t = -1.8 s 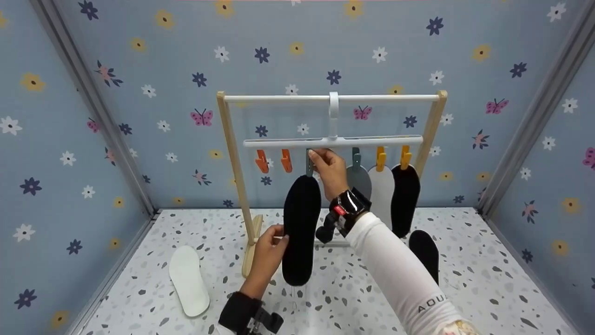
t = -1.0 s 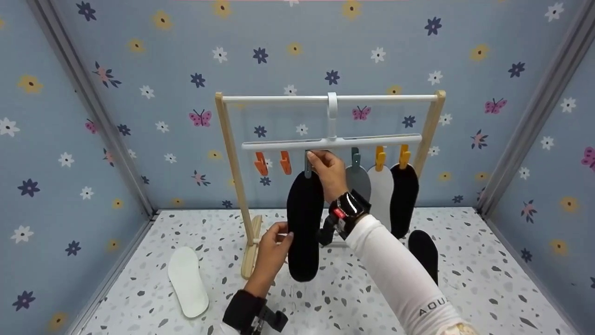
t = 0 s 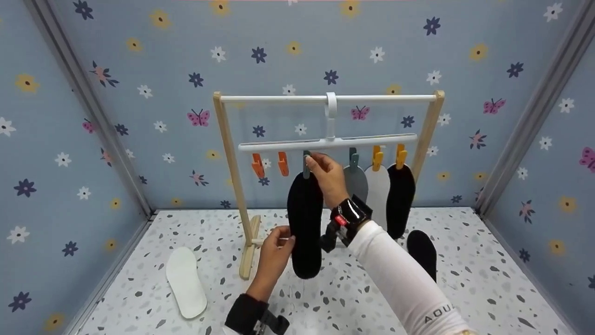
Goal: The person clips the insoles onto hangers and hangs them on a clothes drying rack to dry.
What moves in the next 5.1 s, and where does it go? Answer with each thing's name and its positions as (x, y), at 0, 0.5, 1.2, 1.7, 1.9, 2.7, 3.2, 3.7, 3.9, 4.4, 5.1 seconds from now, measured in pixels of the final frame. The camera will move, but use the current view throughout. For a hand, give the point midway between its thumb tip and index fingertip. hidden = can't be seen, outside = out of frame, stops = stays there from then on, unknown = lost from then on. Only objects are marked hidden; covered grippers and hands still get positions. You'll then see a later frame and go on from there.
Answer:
black insole: (305, 224) (303, 218) (309, 220) (312, 218) (313, 217) (312, 204) stops
black insole: (424, 256) (424, 256) (424, 256) (424, 256) (424, 256) (424, 256) (424, 256) (424, 256) (424, 256) (429, 267) (429, 267)
left hand: (289, 227) (288, 226) (292, 230) (293, 230) (293, 228) (288, 235) (275, 238) (274, 239) (273, 240) (272, 244) (276, 236)
right hand: (301, 152) (303, 168) (320, 199) (331, 220) (334, 226) (352, 237) (385, 245) (422, 246) (425, 250) (420, 266) (420, 272)

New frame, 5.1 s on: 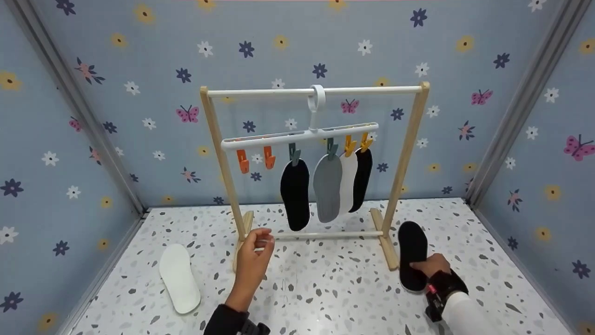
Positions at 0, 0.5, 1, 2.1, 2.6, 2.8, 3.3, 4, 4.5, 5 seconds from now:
black insole: (413, 255) (414, 257) (410, 264) (363, 284) (351, 290) (346, 292) (338, 299) (330, 303) (323, 301) (316, 297)
left hand: (267, 230) (268, 221) (266, 212) (260, 174) (258, 157) (257, 153) (253, 139) (255, 136) (257, 138) (261, 142)
right hand: (410, 262) (414, 262) (410, 266) (368, 290) (359, 301) (355, 305) (350, 315) (343, 320) (336, 320) (329, 314)

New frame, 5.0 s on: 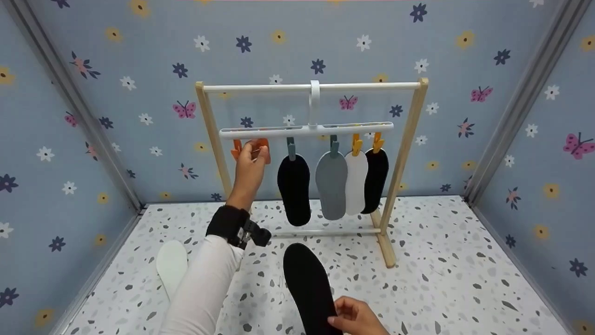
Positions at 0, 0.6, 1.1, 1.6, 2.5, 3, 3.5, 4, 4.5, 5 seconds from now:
black insole: (311, 294) (300, 282) (296, 257) (293, 240) (289, 223) (286, 219) (286, 221) (284, 216) (284, 208) (283, 203)
right hand: (325, 311) (308, 291) (301, 264) (297, 248) (293, 233) (290, 229) (289, 230) (292, 230) (299, 238) (299, 255)

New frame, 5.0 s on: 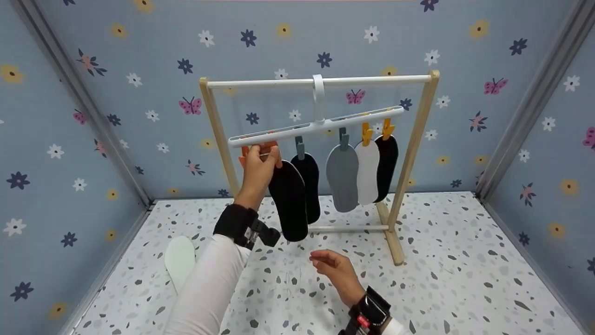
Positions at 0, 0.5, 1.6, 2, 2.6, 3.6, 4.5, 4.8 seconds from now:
black insole: (289, 200) (286, 196) (281, 203) (276, 202) stops
off-white insole: (180, 267) (180, 267) (180, 267) (180, 267) (180, 267) (186, 269) (191, 270) (192, 270)
left hand: (270, 143) (269, 145) (269, 173) (264, 190) (226, 216) (165, 263) unknown
right hand: (305, 252) (302, 262) (306, 266) (308, 267) (309, 268) (312, 272) (314, 268) (312, 256)

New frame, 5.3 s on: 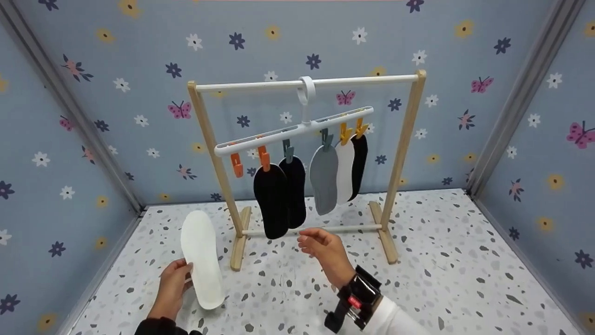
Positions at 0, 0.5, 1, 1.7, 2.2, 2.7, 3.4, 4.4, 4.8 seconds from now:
off-white insole: (203, 259) (222, 248) (230, 249) (238, 244) (236, 241) (236, 240) (238, 238) (243, 235) (244, 232)
left hand: (187, 256) (204, 248) (214, 248) (220, 245) (219, 244) (219, 243) (221, 241) (228, 238) (229, 234)
right hand: (294, 233) (276, 205) (273, 200) (252, 178) (239, 164) (231, 155) stops

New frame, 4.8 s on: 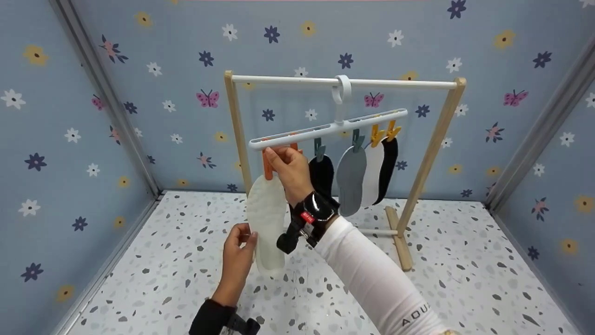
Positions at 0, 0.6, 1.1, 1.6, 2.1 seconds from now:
right hand: (260, 148) (260, 149) (262, 150) (268, 155) (293, 174)

